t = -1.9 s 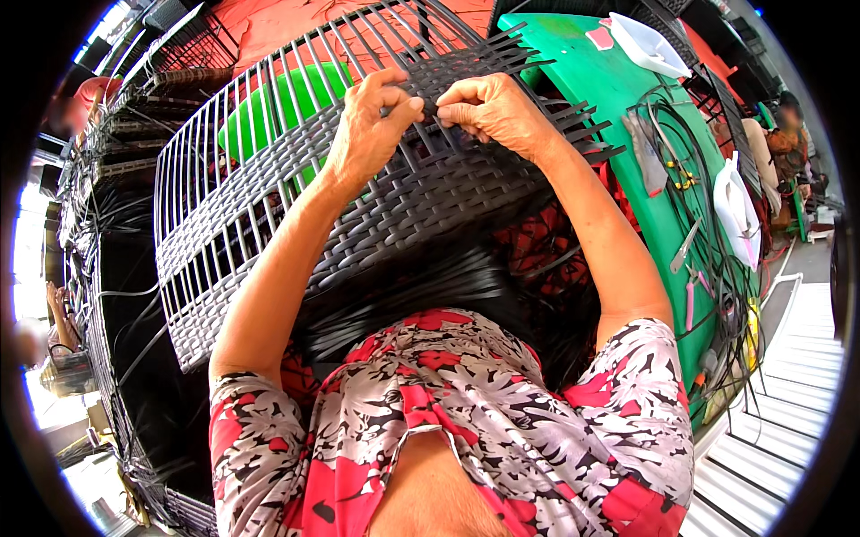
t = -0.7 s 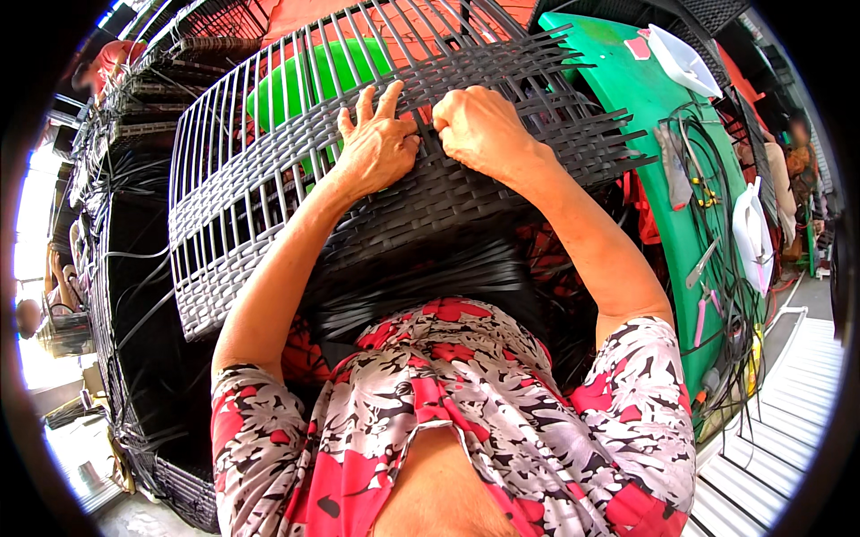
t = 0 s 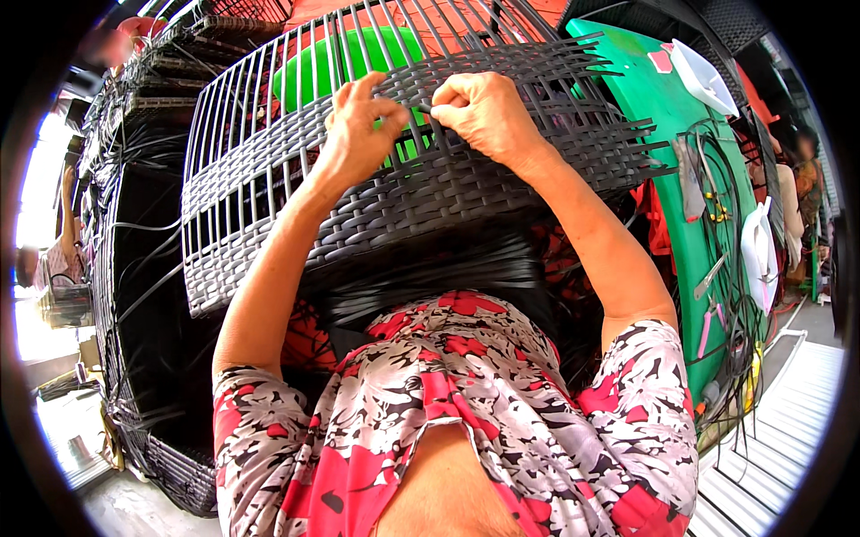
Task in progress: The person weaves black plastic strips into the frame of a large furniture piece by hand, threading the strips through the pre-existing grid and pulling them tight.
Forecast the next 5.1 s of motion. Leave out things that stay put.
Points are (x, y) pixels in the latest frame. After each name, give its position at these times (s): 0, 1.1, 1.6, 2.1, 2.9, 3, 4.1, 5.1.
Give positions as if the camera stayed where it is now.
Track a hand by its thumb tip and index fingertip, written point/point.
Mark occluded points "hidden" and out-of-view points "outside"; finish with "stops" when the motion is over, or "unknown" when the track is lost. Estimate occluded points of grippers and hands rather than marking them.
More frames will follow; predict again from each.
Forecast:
black plastic weaving strip: (419, 110) (374, 149) (332, 134) (330, 160) (302, 176) (299, 171) (238, 180) (200, 191)
left hand: (404, 117)/(401, 110) (368, 162)/(369, 148) (322, 140)/(326, 135) (328, 168)/(325, 160) (294, 183)/(295, 174) (291, 181)/(290, 175) (236, 184)/(235, 180) (199, 197)/(196, 199)
right hand: (433, 106)/(437, 101) (380, 142)/(382, 139) (335, 141)/(334, 142) (335, 152)/(336, 142) (303, 170)/(301, 165) (302, 166)/(300, 160) (238, 177)/(237, 174) (200, 198)/(202, 199)

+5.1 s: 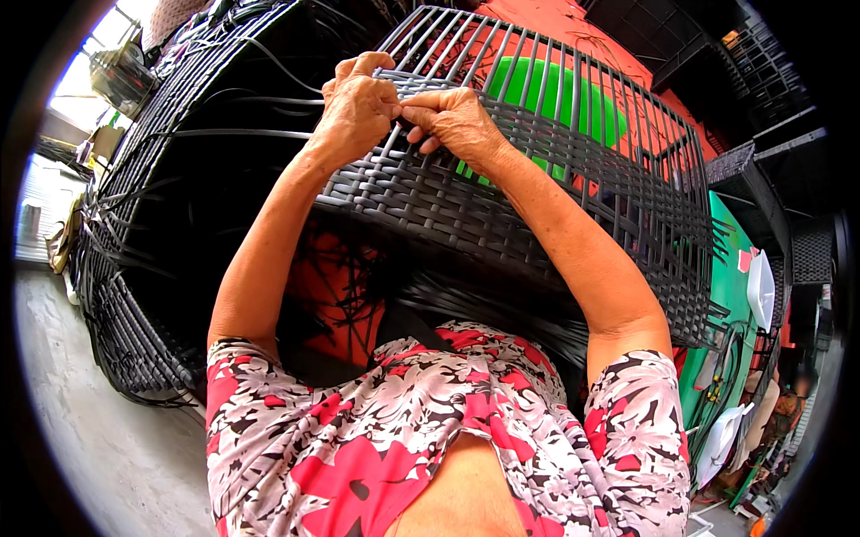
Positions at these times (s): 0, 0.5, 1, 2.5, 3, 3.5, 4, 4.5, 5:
black plastic weaving strip: (399, 107) (393, 133) (368, 108) (372, 102) (334, 102) (365, 111) (356, 115) (356, 117) (365, 115)
left hand: (392, 110)/(388, 109) (375, 137)/(386, 127) (346, 96)/(344, 95) (375, 134)/(374, 130) (327, 94)/(326, 95) (338, 124)/(348, 112) (346, 124)/(357, 109) (346, 114)/(343, 116) (347, 117)/(352, 109)
right hand: (401, 114)/(395, 114) (406, 130)/(412, 131) (392, 109)/(391, 100) (374, 94)/(374, 91) (343, 103)/(343, 101) (379, 101)/(378, 107) (363, 107)/(375, 104) (362, 115)/(367, 114) (368, 108)/(380, 116)

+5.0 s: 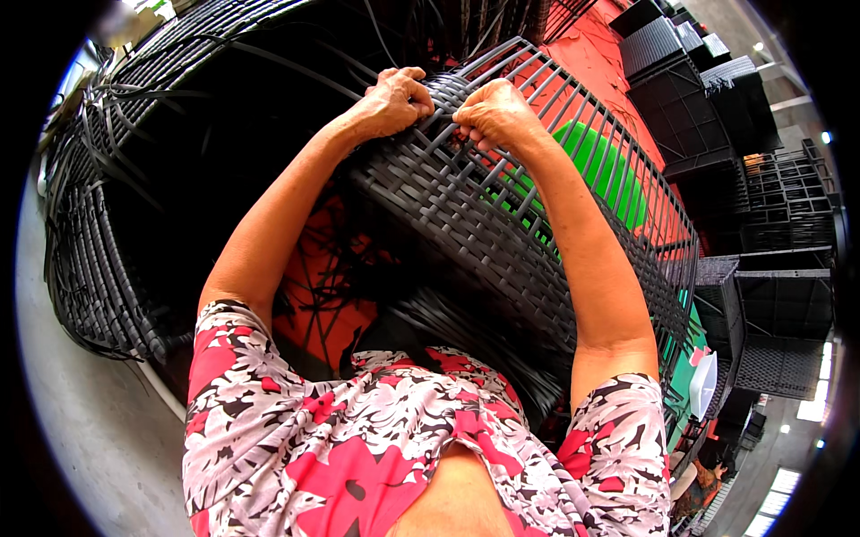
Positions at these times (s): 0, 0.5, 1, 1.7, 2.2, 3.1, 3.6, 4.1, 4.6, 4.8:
black plastic weaving strip: (445, 119) (429, 119) (423, 98) (404, 102) (357, 69) (338, 86) (338, 86) (338, 86) (354, 95) (352, 96)
left hand: (423, 112)/(429, 106) (423, 120)/(428, 119) (399, 69)/(393, 70) (402, 68)/(402, 82) (337, 21)/(329, 31) (467, 232)/(492, 172) (463, 231)/(484, 183) (432, 171)/(423, 147) (373, 87)/(363, 101) (376, 75)/(366, 89)
right hand: (452, 115)/(458, 126) (437, 115)/(444, 118) (454, 128)/(458, 114) (486, 204)/(485, 176) (531, 320)/(552, 289) (530, 320)/(582, 283) (539, 315)/(588, 285) (575, 329)/(605, 306) stops

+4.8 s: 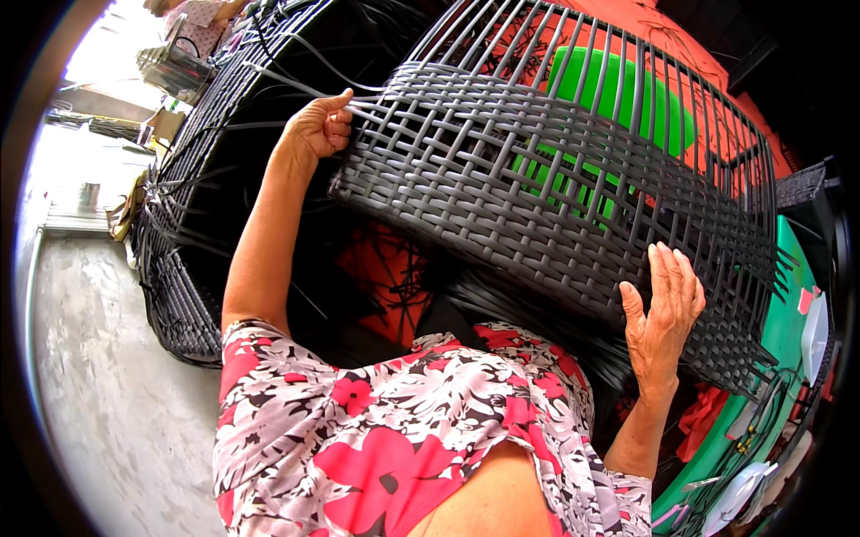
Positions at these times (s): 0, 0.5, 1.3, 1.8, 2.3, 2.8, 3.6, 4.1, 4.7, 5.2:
black plastic weaving strip: (357, 110) (365, 101) (356, 124) (363, 122) (373, 121) (376, 121) (377, 99) (282, 100) (270, 114) (520, 136)
left hand: (353, 88)/(350, 103) (344, 76)/(336, 90) (333, 116)/(339, 128) (347, 108)/(352, 116) (363, 104)/(359, 105) (359, 106)/(361, 107) (299, 69)/(297, 75) (173, 95)/(173, 87) (180, 114)/(173, 103) (304, 127)/(320, 97)
right hand: (625, 284)/(657, 249) (650, 294)/(675, 258) stops

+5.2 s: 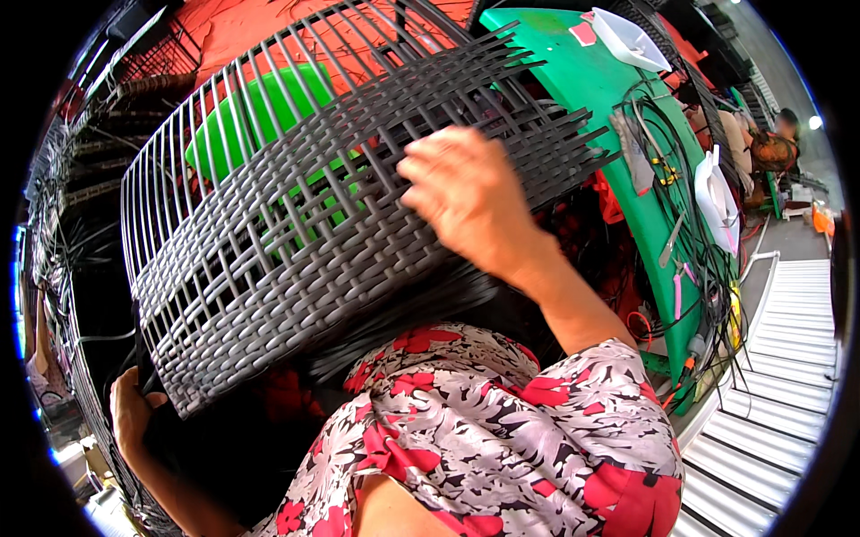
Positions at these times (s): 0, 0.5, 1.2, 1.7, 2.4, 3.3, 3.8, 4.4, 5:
left hand: (139, 388)/(125, 360) (45, 306)/(44, 297) (442, 125)/(449, 103) (105, 341)/(124, 326) (147, 358)/(161, 362) (152, 345)/(156, 353) (156, 348)/(159, 347) (134, 345)/(133, 349) (142, 343)/(143, 342)
right hand: (417, 192)/(419, 164) (531, 106)/(523, 97) (523, 76)/(547, 85) (509, 148)/(503, 142) (451, 169)/(451, 165) (455, 166)/(459, 162) (442, 179)/(446, 174) (445, 174)/(448, 171) (454, 162)/(455, 157)

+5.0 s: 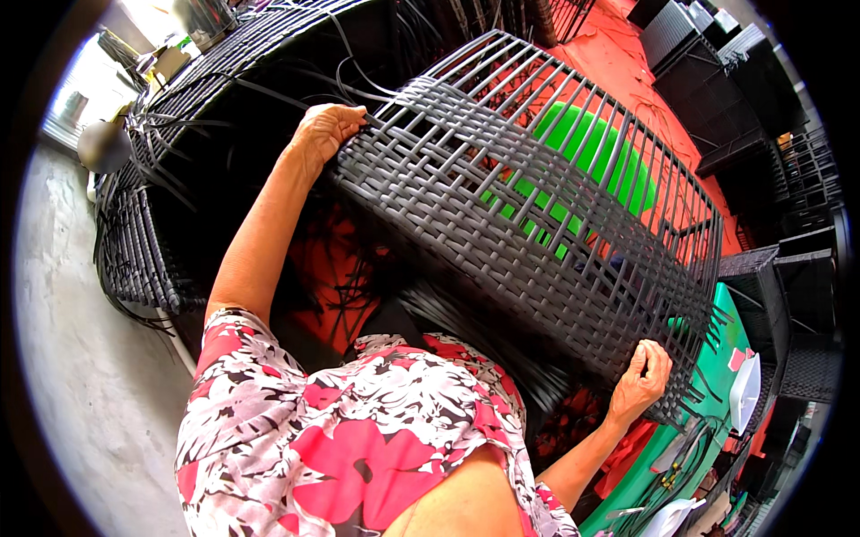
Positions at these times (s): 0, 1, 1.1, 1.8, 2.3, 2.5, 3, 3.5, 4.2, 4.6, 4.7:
black plastic weaving strip: (371, 121) (395, 114) (413, 116) (356, 95) (379, 104) (383, 107) (343, 103) (543, 162) stops
left hand: (362, 108)/(360, 108) (383, 102)/(373, 104) (376, 102)/(365, 103) (309, 67)/(305, 74) (301, 77)/(307, 95) (308, 84)/(303, 96) (288, 72)/(294, 79) (337, 82)/(340, 68) (629, 335)/(659, 322) (624, 340)/(654, 315) (624, 340)/(653, 314)
right hand: (642, 346)/(644, 345) (645, 352)/(647, 349) (645, 349)/(646, 346) (638, 348)/(643, 348) (634, 347)/(641, 346) (636, 345)/(642, 345) (634, 346)/(641, 344) (662, 362)/(672, 359) (653, 343)/(668, 335) (662, 319)/(677, 310) (663, 317)/(677, 308)

